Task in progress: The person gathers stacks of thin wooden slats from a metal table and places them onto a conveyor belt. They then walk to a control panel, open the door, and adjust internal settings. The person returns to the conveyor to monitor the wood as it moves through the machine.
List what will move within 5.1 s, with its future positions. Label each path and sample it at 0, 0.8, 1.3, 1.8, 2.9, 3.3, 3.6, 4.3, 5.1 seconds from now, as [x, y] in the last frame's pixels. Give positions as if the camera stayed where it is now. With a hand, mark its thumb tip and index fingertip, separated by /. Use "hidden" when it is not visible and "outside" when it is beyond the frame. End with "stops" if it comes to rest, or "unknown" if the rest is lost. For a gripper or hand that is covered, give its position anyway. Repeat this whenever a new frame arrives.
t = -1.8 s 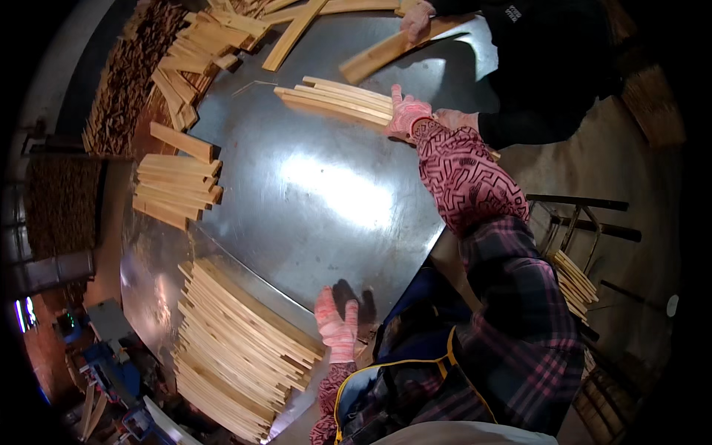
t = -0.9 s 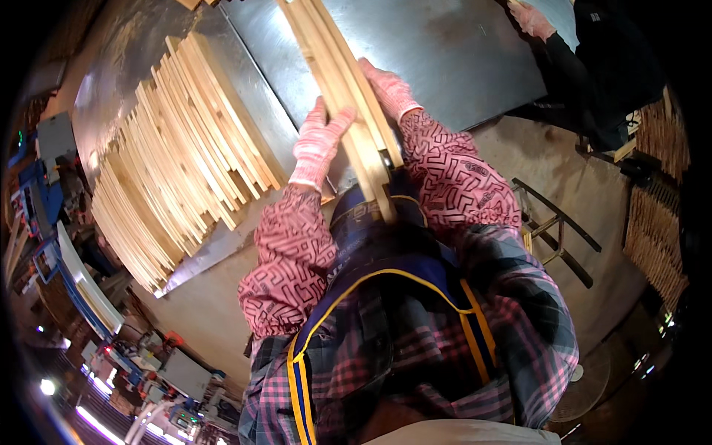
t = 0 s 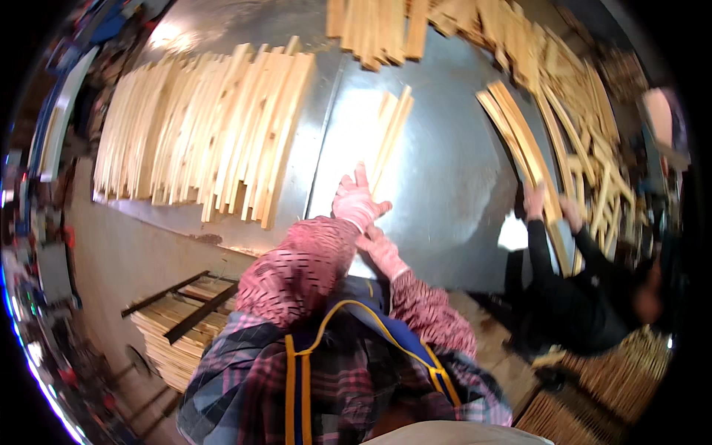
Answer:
small bundle of pale wooden slats: [376, 161] [178, 115] [172, 131] hidden hidden hidden hidden hidden hidden
large stack of wooden slats: hidden hidden hidden [179, 350] [179, 350] [179, 350] [179, 350] [172, 346] [166, 336]
left hand: [385, 205]/[357, 161] [182, 142]/[167, 122] [179, 159]/[163, 138] [192, 244]/[190, 226] [139, 321]/[153, 339] [144, 324]/[150, 330] [153, 290]/[159, 288] [159, 299]/[170, 300] [158, 298]/[166, 301]
right hand: [354, 242]/[363, 224] [339, 229]/[347, 227] [324, 231]/[332, 229] [231, 144]/[238, 136] [102, 284]/[106, 285] [124, 337]/[128, 339] [153, 366]/[160, 371] [187, 370]/[200, 370] [176, 364]/[179, 357]

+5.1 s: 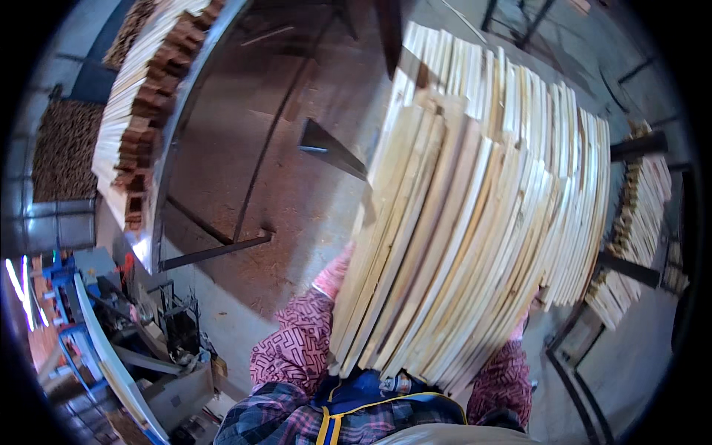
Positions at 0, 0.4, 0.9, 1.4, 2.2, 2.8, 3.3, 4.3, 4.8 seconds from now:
large stack of wooden slats: [443, 245] [443, 291] [266, 409] [112, 312] [129, 296] [158, 391] [166, 420] [167, 413] hidden
few stacked wooden slats: [113, 416] [113, 416] [113, 416] [113, 416] [148, 329] [171, 403] [167, 428] hidden hidden
left hand: [347, 247]/[367, 250] [350, 303]/[377, 305] [234, 359]/[268, 341] [123, 377]/[129, 345] [139, 355]/[142, 371] [170, 425]/[168, 424] [182, 439]/[160, 438] [158, 404]/[142, 407] [114, 307]/[93, 305]
right hand: [521, 297]/[505, 293] [532, 308]/[517, 301] [296, 234]/[283, 219] [85, 158]/[95, 182] [127, 178]/[130, 188] [129, 349]/[133, 349] [149, 396]/[152, 374] [167, 380]/[164, 354] [425, 282]/[447, 248]

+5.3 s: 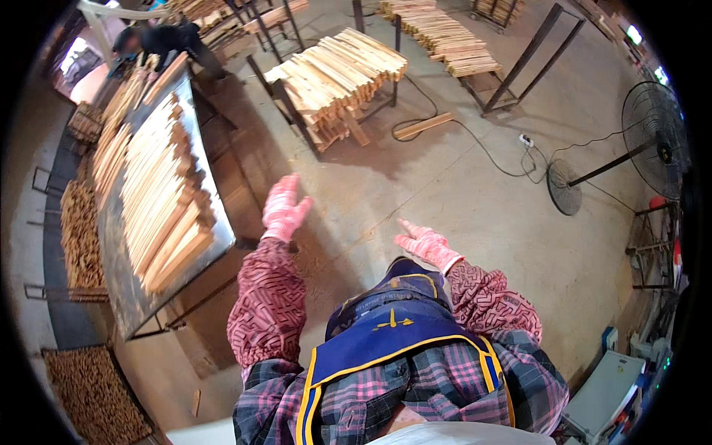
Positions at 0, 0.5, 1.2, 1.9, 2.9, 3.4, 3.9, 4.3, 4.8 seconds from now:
medium bundle of wooden slats: [376, 53] [376, 53] [383, 71] [402, 62] [169, 248] [181, 422] [189, 433] stops
narrow bundle of tan wooden slats: hidden hidden hidden hidden hidden hidden [160, 425] [167, 423] [141, 434]
left hand: [308, 201]/[294, 175] [382, 105]/[380, 107] [401, 94]/[397, 110] [438, 89]/[417, 97] [254, 232]/[234, 280] [232, 418]/[235, 441] [225, 438]/outside [223, 439]/[208, 444] [208, 401]/[176, 409]
right hand: [397, 242]/[403, 223] [423, 115]/[431, 113] [411, 82]/[418, 87] [435, 76]/[429, 79] [218, 211]/[205, 224] [198, 414]/[195, 403] [176, 392]/[186, 395] [197, 407]/[191, 390] [183, 397]/[186, 394]

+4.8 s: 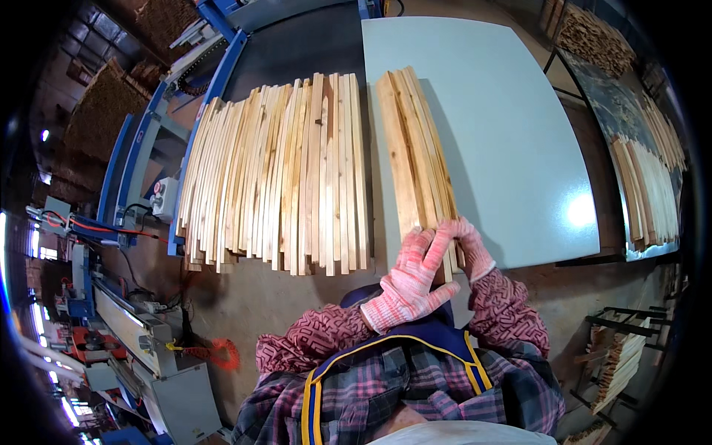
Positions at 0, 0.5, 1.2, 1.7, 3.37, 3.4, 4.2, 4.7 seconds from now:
narrow bundle of tan wooden slats: [419, 161] [363, 163] [409, 175] [390, 166] [303, 93] [303, 93] hidden hidden
left hand: [449, 281]/[438, 225] [386, 319]/[390, 278] [195, 221]/[185, 203] [252, 193]/[245, 169] [235, 257]/[217, 248] [232, 259]/[215, 250] [243, 348]/[250, 358] [262, 349]/[259, 344]
right hand: [442, 226]/[428, 212] [381, 213]/[394, 185] [422, 207]/[417, 198] [398, 216]/[406, 194] [324, 137]/[331, 140] [323, 136]/[330, 139] [223, 195]/[230, 197] [241, 303]/[240, 302]

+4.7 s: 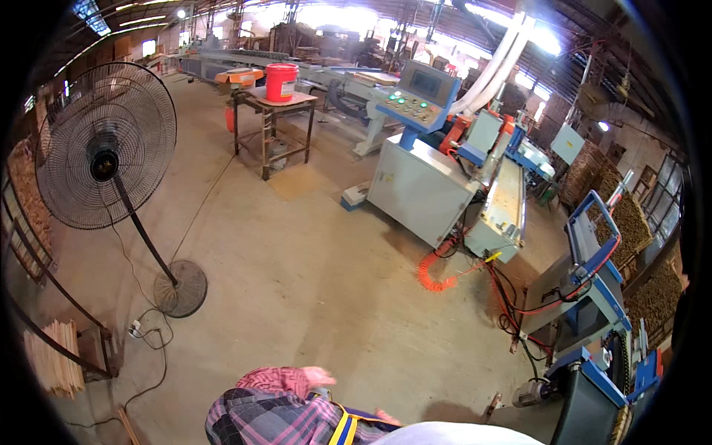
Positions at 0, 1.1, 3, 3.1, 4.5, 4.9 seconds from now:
left hand: [320, 386]/[327, 383] outside [269, 163]/[268, 166] [270, 162]/[269, 165] [380, 90]/[380, 86] [378, 90]/[377, 88]
right hand: [367, 418]/[370, 412] [279, 309]/[278, 306] [316, 155]/[319, 161] [320, 144]/[322, 150] [389, 136]/[394, 141] [392, 112]/[394, 113]

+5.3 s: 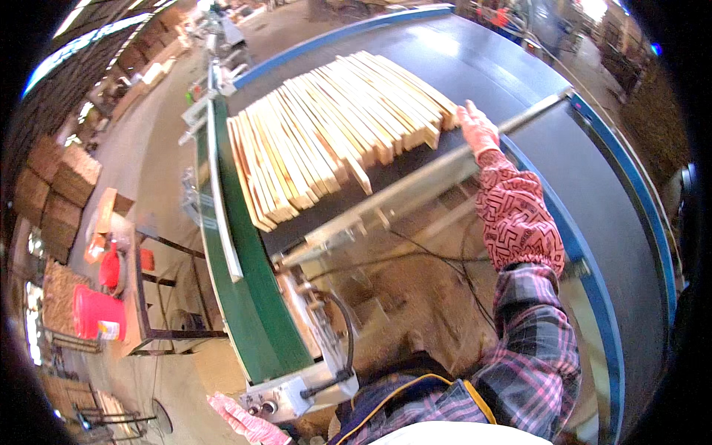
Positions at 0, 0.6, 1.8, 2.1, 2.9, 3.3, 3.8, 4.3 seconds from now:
left hand: [225, 404]/[210, 398] [228, 408]/[213, 404] [225, 428]/[214, 414] [216, 440]/[211, 436] [163, 416]/[160, 412] [150, 424]/[143, 415] [152, 420]/[148, 409] unknown
right hand: [461, 108]/[469, 102] [440, 98]/[444, 99] [152, 364]/[152, 359] [210, 425]/[211, 423] [160, 413]/[163, 413] [157, 427]/[159, 424] [152, 421]/[155, 418] [155, 412]/[159, 410]

